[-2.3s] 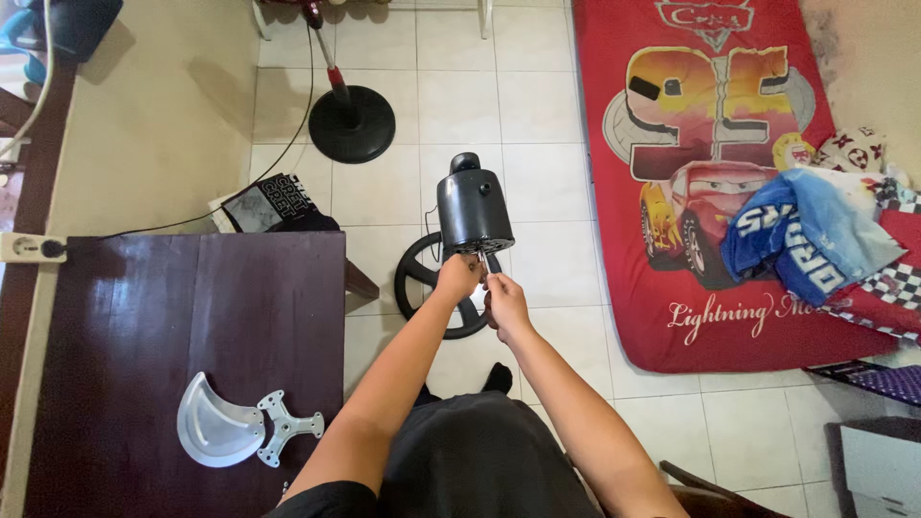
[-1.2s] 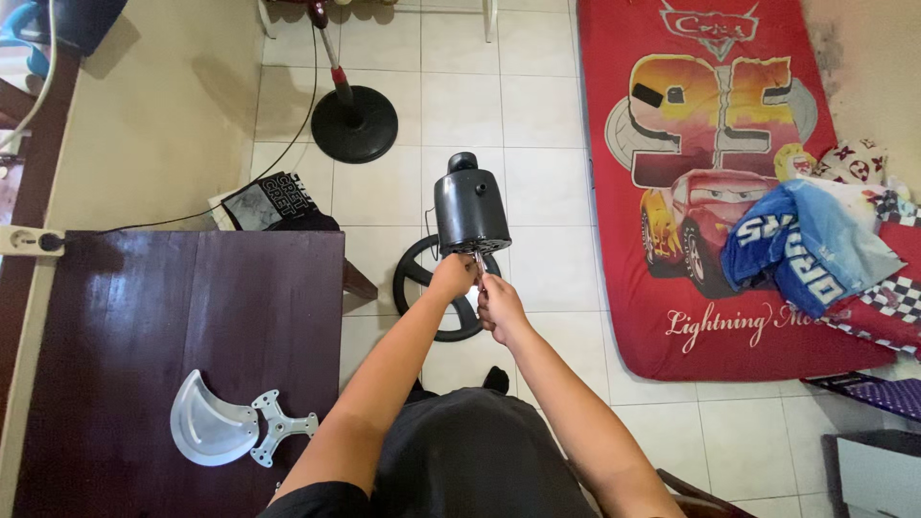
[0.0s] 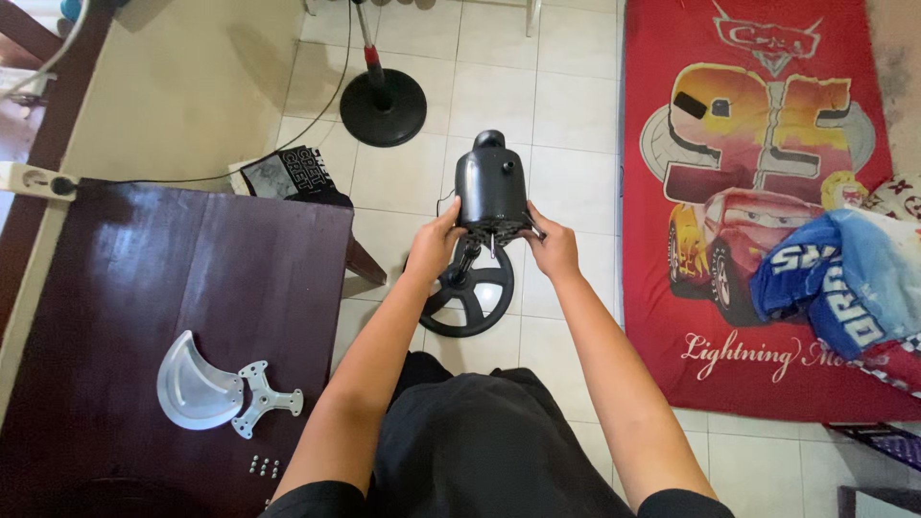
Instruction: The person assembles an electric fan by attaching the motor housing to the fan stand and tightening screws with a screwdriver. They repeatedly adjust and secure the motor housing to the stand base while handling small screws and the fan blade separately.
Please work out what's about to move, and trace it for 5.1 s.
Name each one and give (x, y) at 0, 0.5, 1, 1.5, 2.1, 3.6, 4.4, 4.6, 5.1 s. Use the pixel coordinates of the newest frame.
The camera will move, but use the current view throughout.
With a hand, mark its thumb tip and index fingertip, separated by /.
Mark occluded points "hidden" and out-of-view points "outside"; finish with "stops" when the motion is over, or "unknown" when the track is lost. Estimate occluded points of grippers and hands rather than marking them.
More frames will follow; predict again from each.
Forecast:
black fan motor housing on stand: (491, 189) (491, 182) (488, 185) (490, 184) (491, 188) (472, 143) stops
screwdriver: (534, 227) (534, 228) (532, 231) (533, 232) (532, 231) (282, 428) (253, 442) (257, 442) (275, 382)
left hand: (463, 231)/(457, 197) (462, 225)/(457, 196) (459, 228)/(456, 199) (460, 228)/(457, 198) (460, 233)/(456, 203) (266, 474)/(250, 464) (239, 480)/(203, 465) (243, 480)/(208, 464) (244, 436)/(234, 435)
right hand: (518, 233)/(528, 199) (519, 229)/(527, 199) (515, 232)/(526, 207) (518, 230)/(528, 207) (517, 238)/(530, 211) (286, 433)/(275, 428) (252, 431)/(255, 428) (258, 431)/(259, 428) (272, 408)/(277, 404)

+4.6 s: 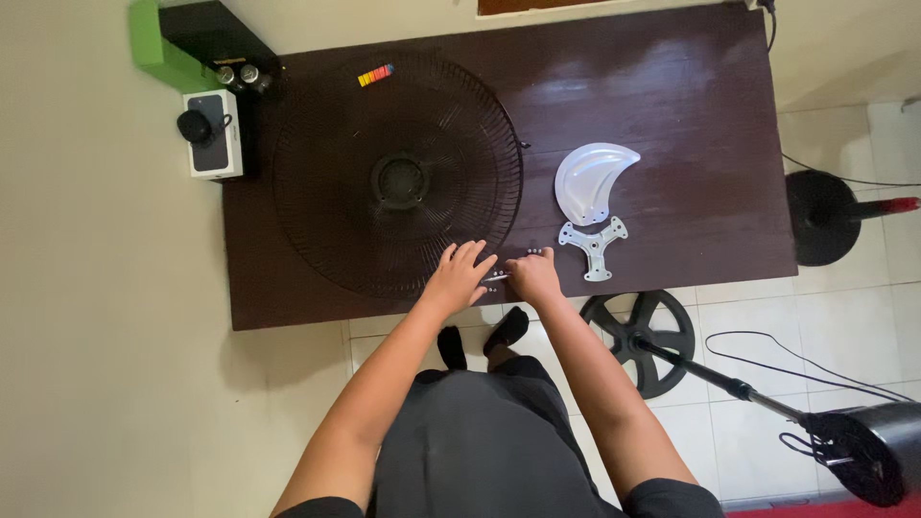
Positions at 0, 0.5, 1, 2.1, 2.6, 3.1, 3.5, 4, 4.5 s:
black fan motor housing on stand: (878, 452) (878, 452) (878, 452) (878, 452) (878, 452) (878, 452) (912, 452) stops
screwdriver: (499, 276) (593, 306) (693, 473) outside (869, 513) outside outside stops
small screw: hidden (568, 307) (673, 459) hidden hidden hidden hidden hidden hidden
left hand: (482, 292)/(494, 257) (565, 318)/(569, 311) (672, 469)/(673, 470) (786, 413)/(787, 416) (822, 408)/(820, 409) (851, 431)/(847, 409) (880, 441)/(870, 419) (883, 443)/(863, 421) (883, 445)/(863, 421)
right hand: (511, 275)/(512, 275) (566, 310)/(567, 309) (664, 454)/(656, 451) (826, 517)/(820, 515) (854, 491)/(849, 488) (873, 502)/outside (867, 477)/(915, 509) (876, 484)/(917, 506) (875, 482)/(920, 504)

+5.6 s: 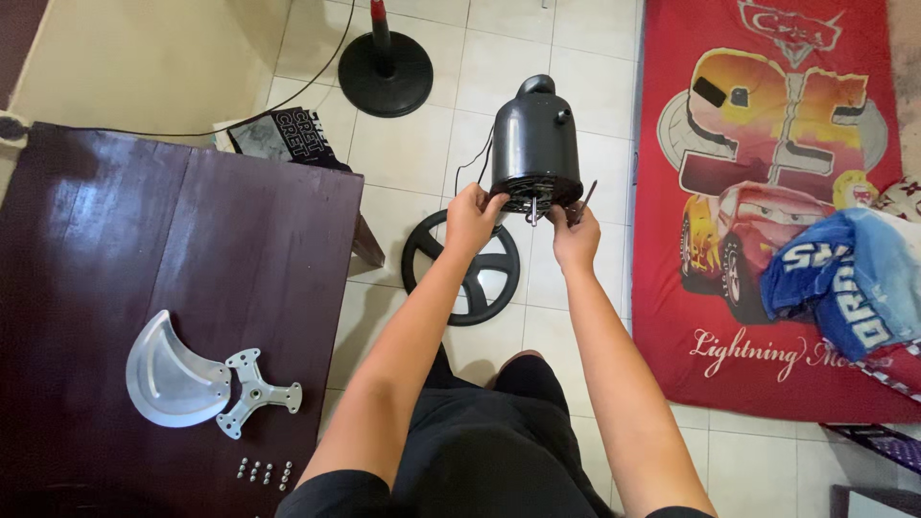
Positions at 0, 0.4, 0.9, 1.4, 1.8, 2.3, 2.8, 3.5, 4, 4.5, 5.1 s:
screwdriver: (586, 200) (584, 202) (560, 230) (544, 228) (545, 225) (548, 222) (542, 225) (550, 224) (546, 222) stops
left hand: (506, 197)/(481, 210) (500, 196)/(479, 205) (533, 204)/(500, 183) (542, 193)/(490, 177) (547, 186)/(489, 181) (542, 178)/(487, 183) (540, 175)/(489, 183) (521, 185)/(498, 201) (518, 184)/(502, 193) (513, 185)/(488, 198) (517, 185)/(477, 195)
right hand: (555, 208)/(559, 207) (554, 210)/(561, 205) (537, 230)/(540, 234) (532, 231)/(532, 231) (534, 227)/(531, 236) (534, 224)/(530, 233) (529, 224)/(527, 237) (534, 223)/(533, 235) (532, 222)/(533, 233) (529, 225)/(533, 226) (533, 225)/(534, 223)

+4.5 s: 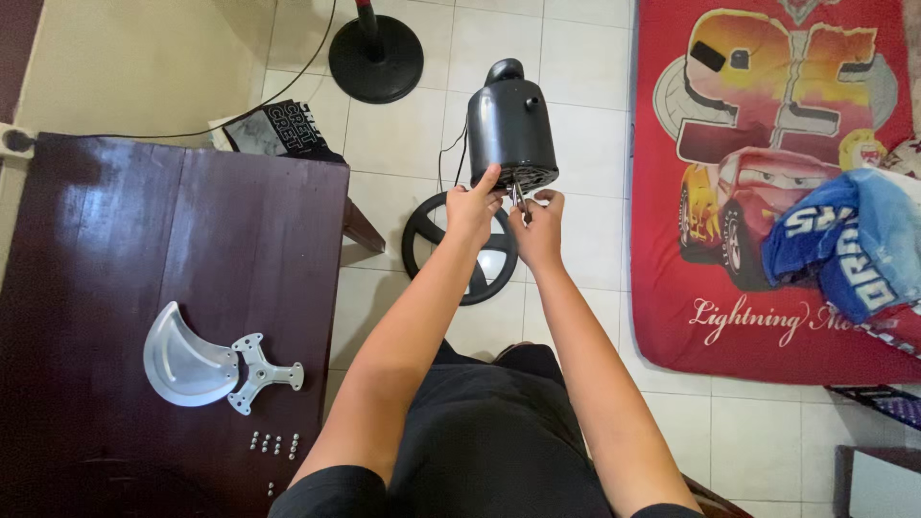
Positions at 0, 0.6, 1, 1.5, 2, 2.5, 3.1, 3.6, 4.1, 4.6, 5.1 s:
screwdriver: (522, 206) (526, 209) (523, 210) (524, 211) (522, 212) (519, 213) (522, 212) (524, 210) (522, 208) (523, 214) (496, 277)
left hand: (494, 169)/(473, 183) (498, 169)/(461, 181) (495, 168)/(474, 181) (472, 166)/(487, 176) (471, 168)/(489, 178) (475, 164)/(479, 179) (498, 173)/(487, 181) (496, 169)/(492, 186) (497, 169)/(488, 179) (494, 179)/(477, 185) (448, 273)/(426, 258)
right hand: (513, 208)/(518, 209) (517, 209)/(518, 206) (516, 210)/(519, 209) (515, 211)/(516, 210) (515, 212)/(516, 211) (508, 213)/(510, 211) (511, 212)/(512, 214) (513, 211)/(514, 212) (513, 211)/(514, 213) (513, 217)/(516, 213) (490, 281)/(491, 279)

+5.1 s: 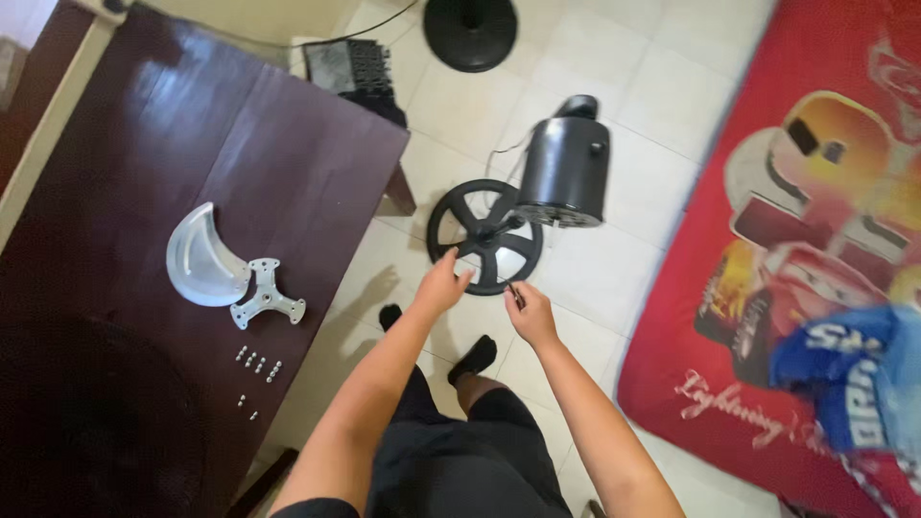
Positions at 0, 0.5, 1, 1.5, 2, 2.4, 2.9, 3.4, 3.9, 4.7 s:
black fan motor housing on stand: (564, 171) (564, 171) (564, 171) (564, 171) (564, 171) (564, 171) (564, 171) (564, 171) (630, 204) (626, 198)
screwdriver: (515, 294) (487, 265) (475, 237) (466, 242) (501, 263) (520, 283) (580, 306) (659, 275) (629, 263) (627, 258)
small screw: hidden (469, 238) (469, 238) (462, 249) (477, 269) (489, 292) (539, 316) hidden hidden hidden
left hand: (470, 272)/(454, 250) (466, 283)/(457, 262) (458, 268)/(450, 250) (458, 271)/(451, 254) (478, 275)/(475, 276) (484, 288)/(491, 294) (522, 295)/(529, 305) (543, 254)/(532, 203) (587, 246)/(564, 212) (583, 238)/(559, 218)
right hand: (508, 295)/(509, 293) (482, 269)/(492, 271) (473, 244)/(476, 244) (463, 254)/(466, 253) (481, 273)/(480, 275) (493, 293)/(491, 292) (550, 308)/(550, 305) (629, 282)/(638, 262) (602, 269)/(593, 266) (595, 257)/(587, 265)

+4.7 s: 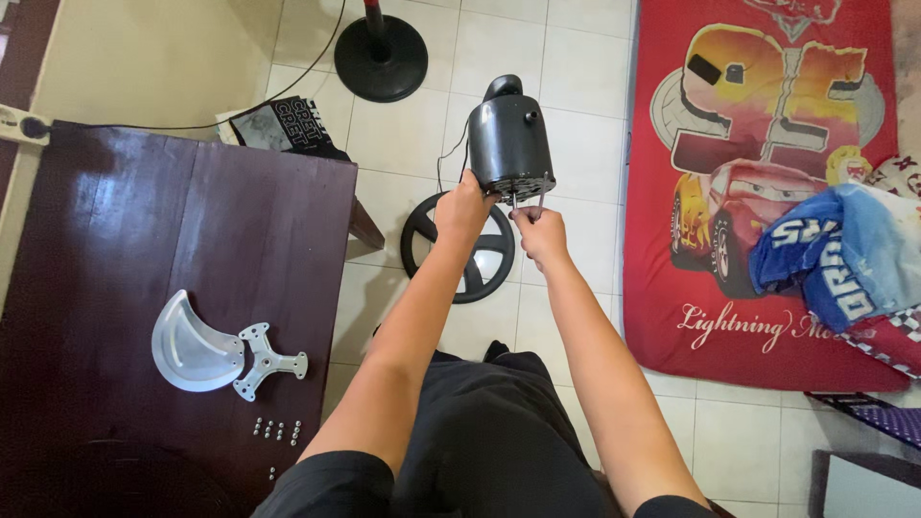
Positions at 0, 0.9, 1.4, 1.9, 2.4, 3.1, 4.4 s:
screwdriver: (541, 201) (527, 207) (541, 224) (530, 231) (524, 231) (524, 229) (495, 252)
left hand: (499, 196)/(472, 185) (494, 200)/(493, 212) (486, 211)/(489, 204) (491, 218)/(489, 205) (489, 219)/(489, 203) (489, 219)/(488, 204) (487, 211)/(487, 206)
right hand: (513, 210)/(511, 219) (507, 218)/(511, 221) (516, 228)/(513, 223) (502, 229)/(504, 227) (496, 222)/(500, 224) (494, 219)/(495, 221) (488, 270)/(494, 238)

